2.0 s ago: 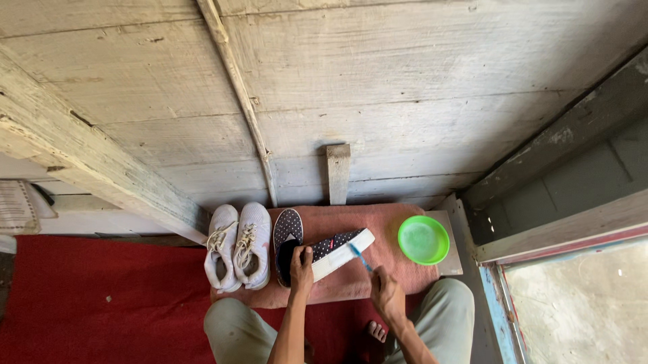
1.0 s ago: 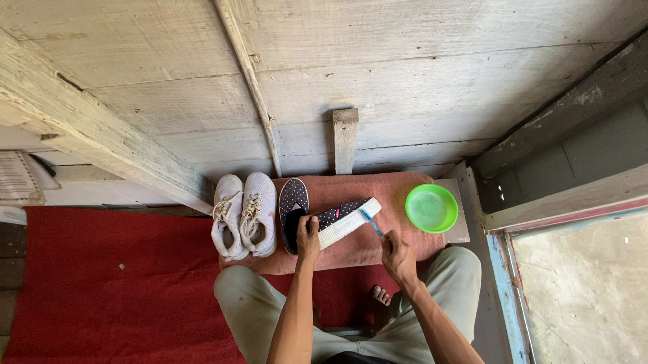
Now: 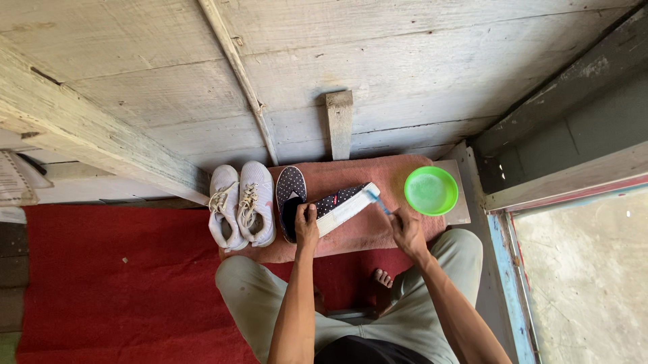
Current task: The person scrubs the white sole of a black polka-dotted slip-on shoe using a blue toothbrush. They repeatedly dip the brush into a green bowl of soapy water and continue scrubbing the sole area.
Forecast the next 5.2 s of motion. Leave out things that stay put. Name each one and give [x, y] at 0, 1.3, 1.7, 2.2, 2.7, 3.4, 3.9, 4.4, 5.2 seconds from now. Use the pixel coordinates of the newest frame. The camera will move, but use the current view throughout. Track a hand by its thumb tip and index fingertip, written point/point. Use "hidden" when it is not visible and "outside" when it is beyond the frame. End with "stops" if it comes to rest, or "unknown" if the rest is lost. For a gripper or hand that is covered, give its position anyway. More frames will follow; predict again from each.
blue toothbrush: [380, 203] [376, 203] [384, 200] [380, 202] [371, 210] [366, 214] [365, 215] [373, 211] [359, 219]
left hand: [312, 202]/[312, 204] [312, 201]/[313, 203] [312, 202]/[313, 204] [312, 199]/[313, 202] [319, 197]/[319, 199] [325, 193]/[325, 195] [325, 193]/[326, 198] [333, 197]/[330, 196] [331, 193]/[328, 190]
right hand: [390, 217]/[391, 218] [386, 215]/[388, 218] [393, 213]/[395, 214] [390, 216]/[391, 216] [383, 224]/[384, 225] [376, 230]/[378, 232] [374, 232]/[375, 235] [382, 228]/[382, 231] [370, 236]/[371, 239]

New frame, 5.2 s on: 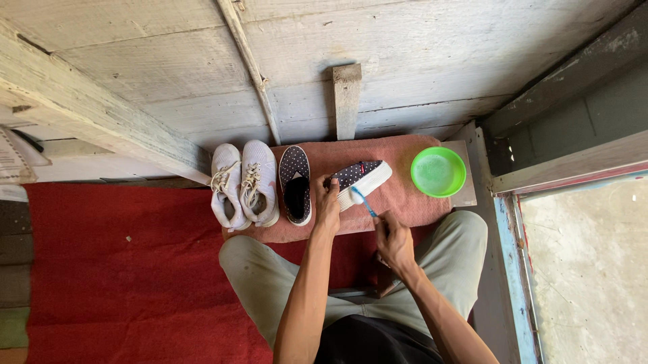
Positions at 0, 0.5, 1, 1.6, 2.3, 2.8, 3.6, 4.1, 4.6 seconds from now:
black polka-dot slip-on shoe: [357, 182] [360, 181] [357, 182] [356, 182] [347, 184] [339, 194] stops
blue toothbrush: [366, 203] [377, 194] [370, 200] [367, 198] [374, 193] [373, 198] [381, 193] [375, 195] [381, 189]
left hand: [337, 176]/[333, 173] [340, 174]/[336, 173] [338, 175]/[333, 173] [331, 181]/[327, 178] [317, 184]/[314, 181] [309, 187]/[308, 185] [304, 190]/[302, 187] stops
right hand: [377, 220]/[378, 223] [387, 212]/[387, 215] [381, 217]/[382, 219] [376, 216]/[379, 217] [383, 210]/[386, 213] [381, 214]/[383, 218] [388, 209]/[389, 212] [384, 210]/[385, 213] [389, 204]/[389, 209]

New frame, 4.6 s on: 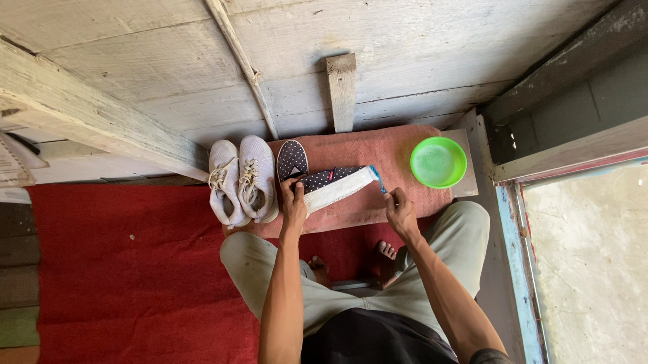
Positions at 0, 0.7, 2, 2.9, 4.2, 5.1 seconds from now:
black polka-dot slip-on shoe: [332, 186] [332, 187] [331, 187] [337, 184] [345, 183] [345, 183]
blue toothbrush: [380, 180] [378, 182] [378, 183] [378, 182] [371, 191] [360, 199]
left hand: [298, 183]/[297, 182] [298, 184]/[297, 182] [299, 184]/[298, 183] [307, 179]/[305, 178] [323, 176]/[321, 173] [322, 178]/[322, 173]
right hand: [388, 195]/[388, 200] [388, 197]/[388, 200] [387, 197]/[388, 200] [385, 200]/[388, 202] [379, 209]/[379, 213] [371, 218]/[371, 220]

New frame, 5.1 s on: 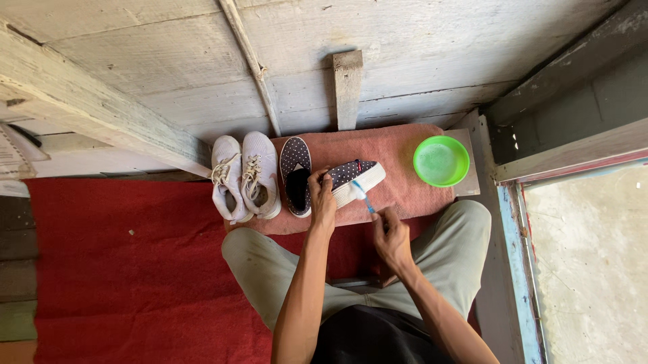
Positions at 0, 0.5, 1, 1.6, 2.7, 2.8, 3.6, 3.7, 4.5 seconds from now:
black polka-dot slip-on shoe: [350, 181] [350, 182] [346, 181] [342, 184] [337, 183] stops
blue toothbrush: [364, 197] [372, 186] [384, 179] [367, 190] [380, 184] [374, 186] [381, 182] [372, 187] [382, 179]
left hand: [327, 176]/[327, 171] [326, 176]/[325, 172] [318, 177]/[318, 174] [310, 182]/[311, 179] [302, 182]/[303, 178] stops
right hand: [375, 216]/[376, 219] [380, 203]/[380, 207] [388, 197]/[388, 201] [376, 206]/[378, 208] [389, 200]/[390, 202] [384, 201]/[386, 204] [390, 199]/[391, 201] [382, 202]/[386, 204] [391, 196]/[393, 199]

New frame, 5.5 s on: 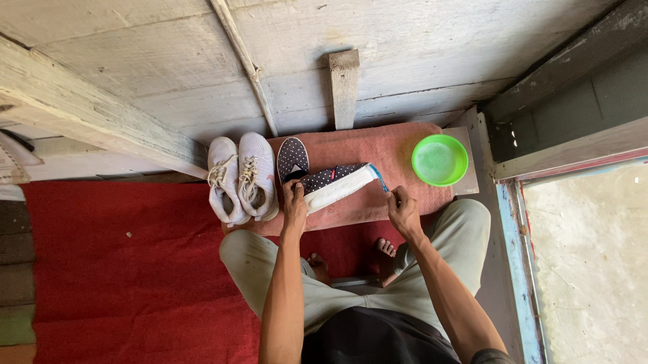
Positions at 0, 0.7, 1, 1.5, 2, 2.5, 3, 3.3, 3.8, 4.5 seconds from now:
black polka-dot slip-on shoe: [334, 184] [334, 184] [335, 185] [336, 186] [344, 181] stops
blue toothbrush: [381, 178] [380, 179] [379, 181] [371, 186] [364, 192] [373, 189] [355, 198] [358, 194] [371, 189] [364, 190]
left hand: [301, 184]/[301, 181] [301, 185]/[301, 182] [300, 186]/[300, 183] [300, 183]/[300, 181] [314, 178]/[313, 175] [318, 176]/[317, 173] stops
right hand: [389, 193]/[389, 198] [389, 195]/[390, 196] [388, 199]/[388, 200] [382, 203]/[384, 204] [373, 212]/[374, 214] [382, 209]/[382, 210] [367, 218]/[367, 221] [368, 212]/[370, 216] [381, 208]/[382, 209] [375, 209]/[376, 211]

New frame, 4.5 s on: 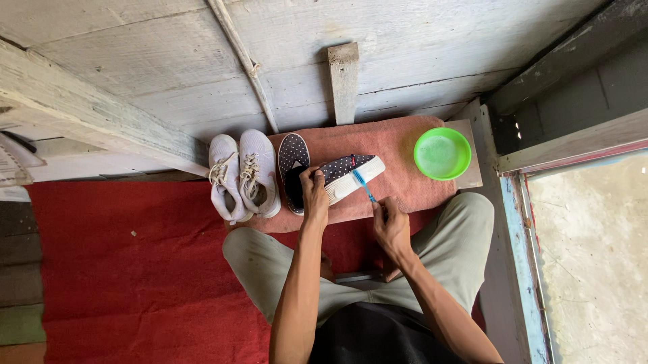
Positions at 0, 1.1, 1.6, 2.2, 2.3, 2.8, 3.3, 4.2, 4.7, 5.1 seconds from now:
black polka-dot slip-on shoe: [348, 176] [339, 179] stops
blue toothbrush: [364, 186] [364, 188] [363, 188] [369, 184] [368, 184] [381, 176] [381, 174] [377, 174] [381, 171] [383, 173]
left hand: [319, 172]/[318, 169] [303, 177]/[303, 176] stops
right hand: [376, 205]/[377, 207] [373, 203]/[376, 203] [373, 204]/[376, 204] [378, 199]/[381, 201] [381, 199]/[381, 200] [390, 192]/[391, 193] [390, 191]/[392, 192] stops

